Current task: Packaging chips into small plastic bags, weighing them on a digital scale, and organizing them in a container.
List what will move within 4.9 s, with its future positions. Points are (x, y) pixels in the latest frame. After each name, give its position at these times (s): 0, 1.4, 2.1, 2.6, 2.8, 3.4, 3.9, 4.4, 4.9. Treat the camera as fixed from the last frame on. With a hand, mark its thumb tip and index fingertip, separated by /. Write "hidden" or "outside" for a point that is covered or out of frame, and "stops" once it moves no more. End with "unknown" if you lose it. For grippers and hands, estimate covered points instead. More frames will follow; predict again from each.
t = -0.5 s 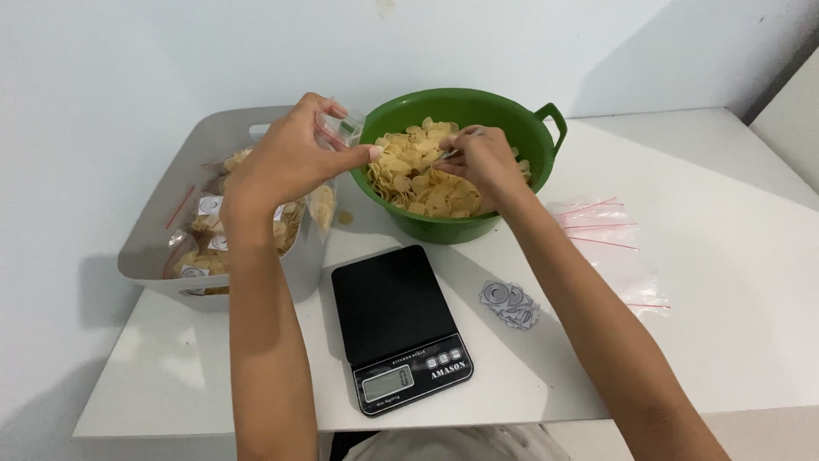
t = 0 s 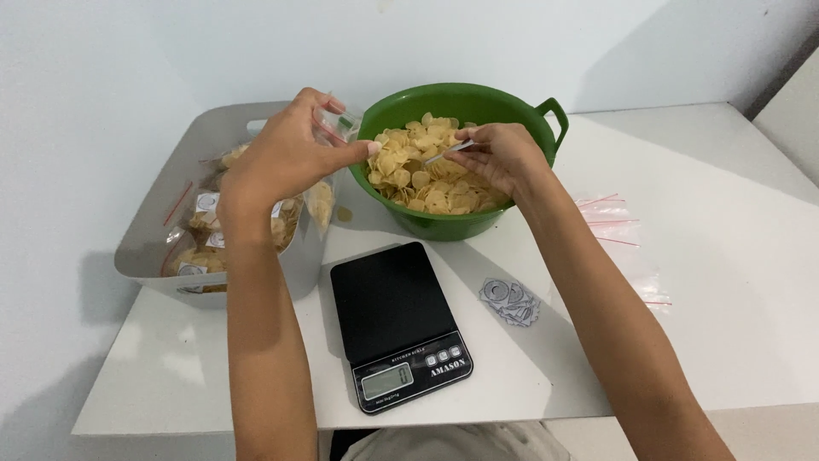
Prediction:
small clear zip bag of chips: (325, 183) (373, 169) (353, 162) (348, 159) (346, 159) (354, 141) (346, 215) (381, 280) (386, 296)
metal spoon: (447, 152) (468, 99) (479, 95) (457, 176) (445, 190) stops
left hand: (375, 151)/(340, 122) (421, 154)/(369, 129) (395, 129)/(342, 108) (391, 125)/(338, 107) (391, 123)/(336, 102) (378, 109)/(293, 96) (330, 234)/(309, 210) (372, 288)/(342, 261) (348, 261)/(323, 254)
right hand: (470, 129)/(454, 134) (508, 67)/(493, 81) (498, 85)/(477, 82) (484, 204)/(471, 207) (465, 187)/(458, 179) (375, 163)/(379, 159) (377, 226)/(373, 209) (403, 280)/(403, 253) (399, 263)/(415, 252)

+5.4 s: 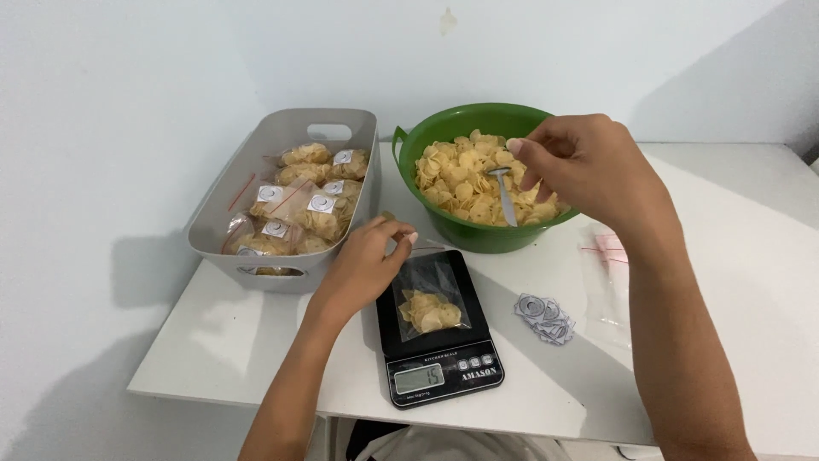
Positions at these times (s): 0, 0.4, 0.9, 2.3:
small clear zip bag of chips: (427, 295) (427, 295) (427, 295) (444, 244)
left hand: (409, 234)/(415, 229) (413, 233)/(411, 219) (420, 238)/(418, 238) (464, 189)/(444, 198)
right hand: (519, 154)/(520, 167) (508, 162)/(507, 168) (504, 167)/(503, 172) (508, 206)/(481, 192)

